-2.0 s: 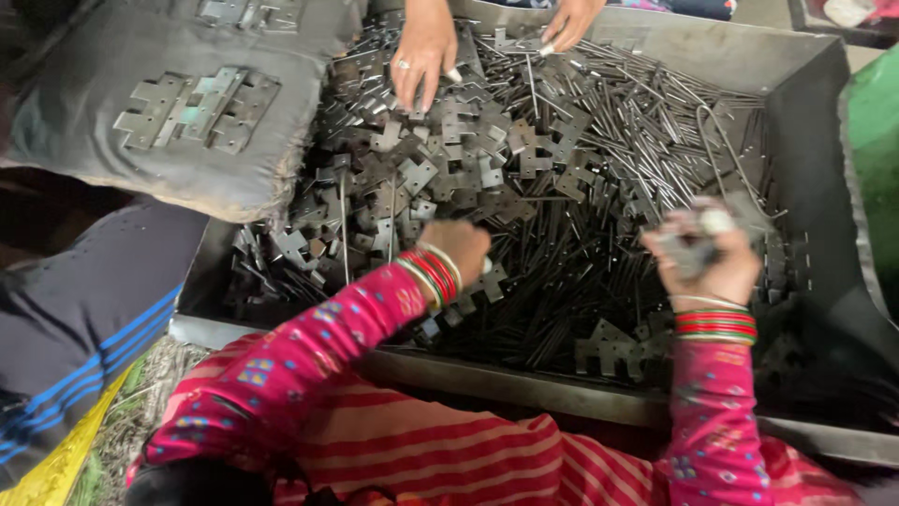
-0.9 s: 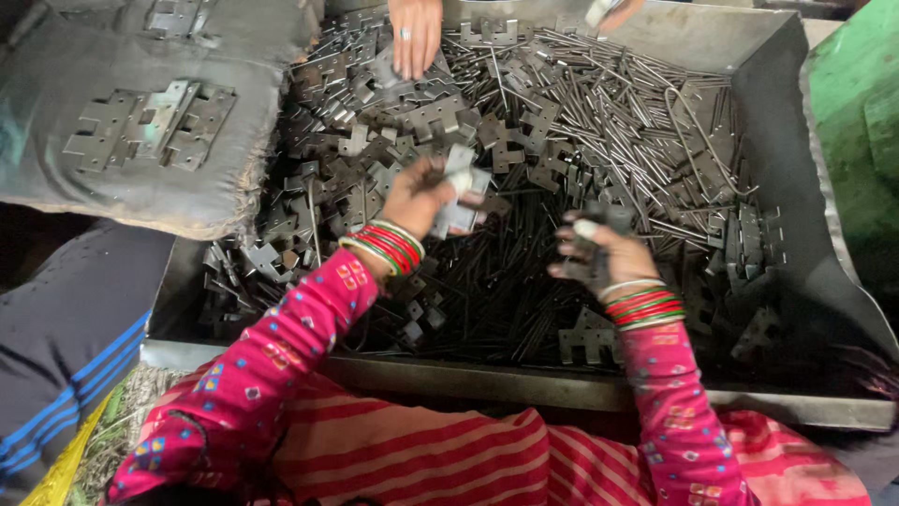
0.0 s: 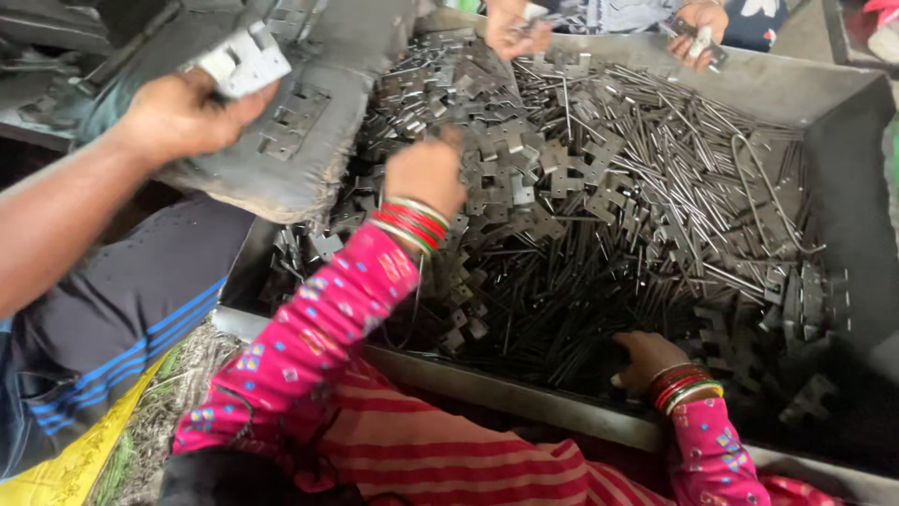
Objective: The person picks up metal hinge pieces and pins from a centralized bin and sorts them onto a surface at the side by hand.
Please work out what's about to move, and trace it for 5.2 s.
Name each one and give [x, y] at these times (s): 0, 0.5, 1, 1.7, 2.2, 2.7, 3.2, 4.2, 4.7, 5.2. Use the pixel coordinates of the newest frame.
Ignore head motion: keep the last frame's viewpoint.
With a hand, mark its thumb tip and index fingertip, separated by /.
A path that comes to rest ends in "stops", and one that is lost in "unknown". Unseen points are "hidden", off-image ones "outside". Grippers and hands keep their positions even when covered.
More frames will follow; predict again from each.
notched steel hinge leaf: [447, 138] [360, 125] [269, 111] [269, 111] [269, 111] hidden hidden hidden hidden hidden
notched steel hinge leaf: [438, 138] [354, 125] [266, 111] [266, 111] [266, 111] hidden hidden hidden hidden hidden
notched steel hinge leaf: hidden [599, 340] [704, 286] [542, 316] [657, 257] [591, 281] [572, 270] [276, 92] [274, 102] [274, 102]
notched steel hinge leaf: hidden hidden hidden [528, 257] [527, 216] [584, 281] [565, 265] [271, 92] [271, 101] [271, 101]
left hand: [446, 175]/[449, 146] [276, 90]/[268, 81] [478, 281]/[475, 277] [504, 255]/[514, 243] [511, 195]/[518, 184] [553, 293]/[555, 279] [528, 278]/[541, 265] [253, 98]/[254, 91] [476, 232]/[473, 231] [486, 319]/[482, 316]
right hand: [618, 381]/[618, 338] [610, 351]/[619, 333] [734, 273]/[709, 270] [551, 336]/[540, 308] [624, 269]/[615, 261] [598, 284]/[570, 281] [628, 370]/[634, 353] [559, 376]/[556, 341] [559, 383]/[553, 350] [555, 388]/[549, 355]

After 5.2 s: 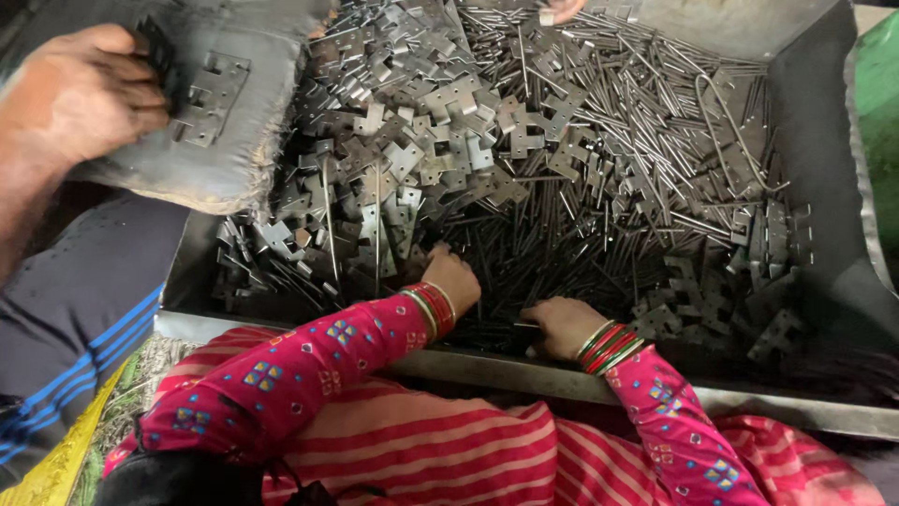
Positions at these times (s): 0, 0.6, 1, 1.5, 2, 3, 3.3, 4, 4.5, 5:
notched steel hinge leaf: [527, 325] [541, 325] [549, 315] [682, 258] [561, 265] [305, 147] [195, 96] stops
notched steel hinge leaf: hidden [460, 239] [466, 257] [512, 177] [551, 265] [299, 147] [191, 96] stops
notched steel hinge leaf: hidden hidden hidden hidden hidden [648, 261] [613, 232] [595, 234] [536, 251] [638, 248]
left hand: [459, 292]/[456, 289] [439, 220]/[440, 209] [473, 238]/[468, 235] [472, 192]/[476, 161] [508, 270]/[510, 246] [197, 79]/[192, 76] [338, 125]/[323, 121] [444, 301]/[430, 283] [465, 266]/[462, 266] [469, 196]/[482, 163]
right hand: [534, 354]/[526, 321] [561, 341]/[540, 324] [560, 337]/[548, 312] [673, 219]/[650, 216] [558, 251]/[537, 244] [651, 268]/[666, 257] [658, 232]/[663, 218] [570, 243]/[572, 228] [518, 260]/[535, 254] [661, 198]/[640, 204]

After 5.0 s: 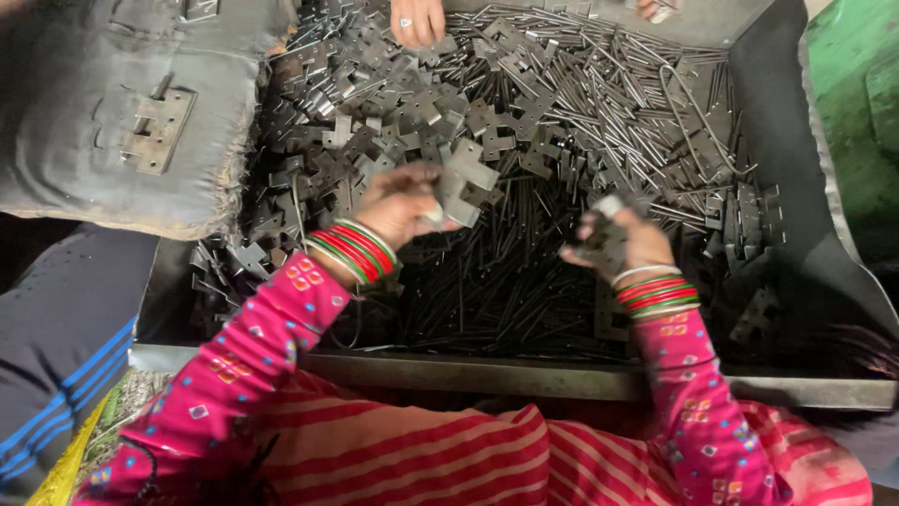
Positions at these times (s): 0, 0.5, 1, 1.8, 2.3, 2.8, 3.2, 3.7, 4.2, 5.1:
notched steel hinge leaf: [607, 242] [474, 242] [154, 61] [131, 100] [112, 132] [112, 132] hidden hidden hidden hidden
notched steel hinge leaf: [465, 181] [466, 246] [149, 61] [126, 101] [107, 132] [107, 132] hidden hidden hidden hidden
notched steel hinge leaf: [611, 312] [611, 312] [611, 312] [705, 209] [458, 275] [525, 219] [517, 240] [472, 226] [381, 197] [150, 122]
notched steel hinge leaf: hidden hidden hidden hidden [355, 149] [425, 185] [495, 227] [464, 224] [376, 196] [146, 122]
left hand: [440, 203]/[450, 170] [469, 255]/[463, 232] [121, 82]/[117, 78] [377, 188]/[374, 193] [388, 192]/[383, 171] [416, 156]/[440, 150] [510, 233]/[498, 220] [455, 232]/[459, 215] [326, 143]/[321, 110] [373, 184]/[377, 172]
right hand: [626, 191]/[608, 199] [501, 236]/[481, 235] [612, 284]/[618, 267] [767, 173]/[723, 158] [485, 290]/[463, 266] [501, 233]/[504, 223] [534, 219]/[510, 223] [625, 296]/[645, 277] [607, 296]/[630, 273] [719, 196]/[659, 192]

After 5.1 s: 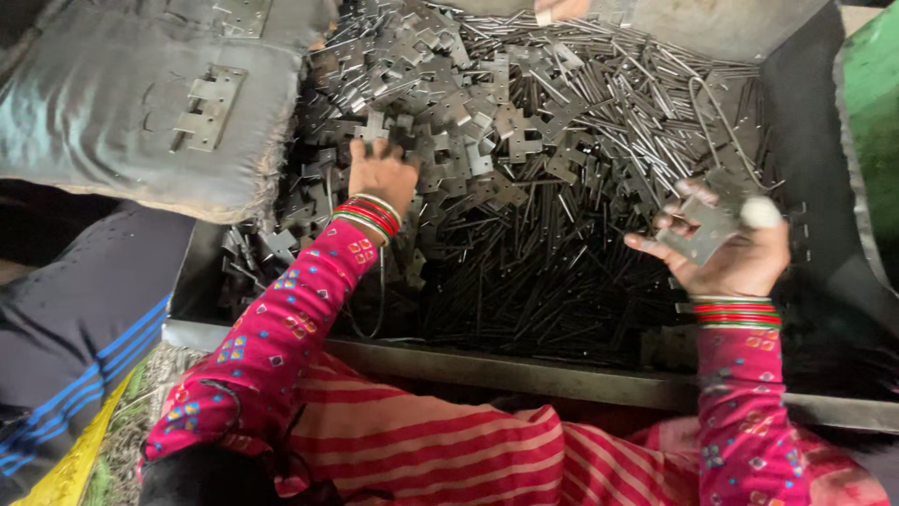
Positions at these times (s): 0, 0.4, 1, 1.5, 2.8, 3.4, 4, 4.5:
notched steel hinge leaf: [707, 218] [505, 267] [622, 226] [528, 253] [216, 104] stops
notched steel hinge leaf: [386, 136] [476, 167] [474, 173] [520, 254] [212, 104] stops
notched steel hinge leaf: hidden hidden hidden hidden [695, 191] [683, 217] [508, 288] [616, 236]
notched steel hinge leaf: hidden hidden hidden hidden hidden [482, 160] [489, 182] [503, 189]
thin steel hinge pin: hidden hidden [560, 252] hidden [188, 134] stops
left hand: [405, 180]/[408, 169] [453, 152]/[448, 136] [476, 169]/[481, 148] [516, 262]/[520, 244] [451, 194]/[444, 200] [467, 144]/[457, 129] [480, 179]/[480, 163] [500, 175]/[507, 172]
right hand: [759, 211]/[697, 204] [500, 285]/[509, 266] [592, 230]/[585, 219] [552, 236]/[530, 239] [721, 199]/[707, 191] [693, 201]/[665, 193] [525, 302]/[511, 283] [608, 209]/[583, 211]

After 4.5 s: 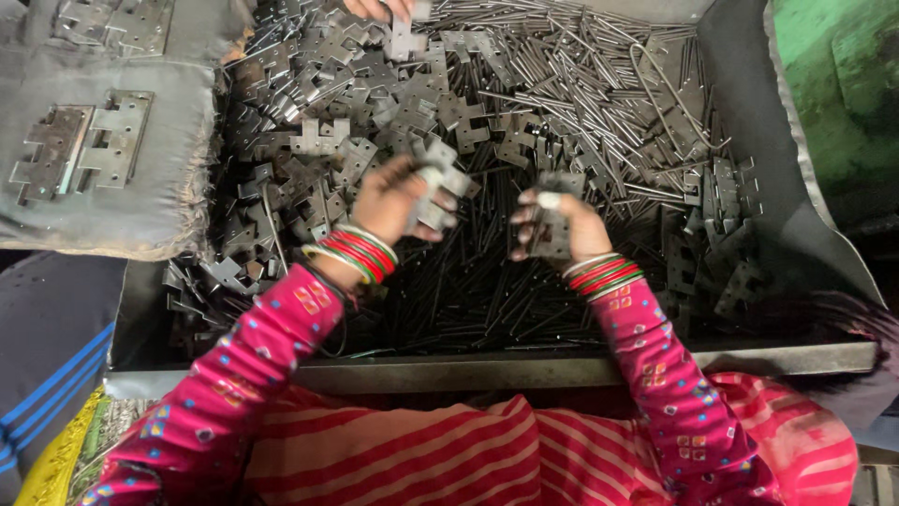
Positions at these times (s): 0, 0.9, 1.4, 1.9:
notched steel hinge leaf: [555, 218] [442, 195] [71, 69] hidden
notched steel hinge leaf: [437, 187] [436, 193] [64, 70] hidden
notched steel hinge leaf: hidden hidden [551, 265] [551, 236]
left hand: [430, 173]/[439, 169] [422, 202]/[436, 177] [43, 93]/[26, 73] [172, 97]/[165, 94]
right hand: [543, 193]/[521, 197] [631, 293]/[631, 289] [582, 261]/[580, 252] [577, 218]/[576, 206]

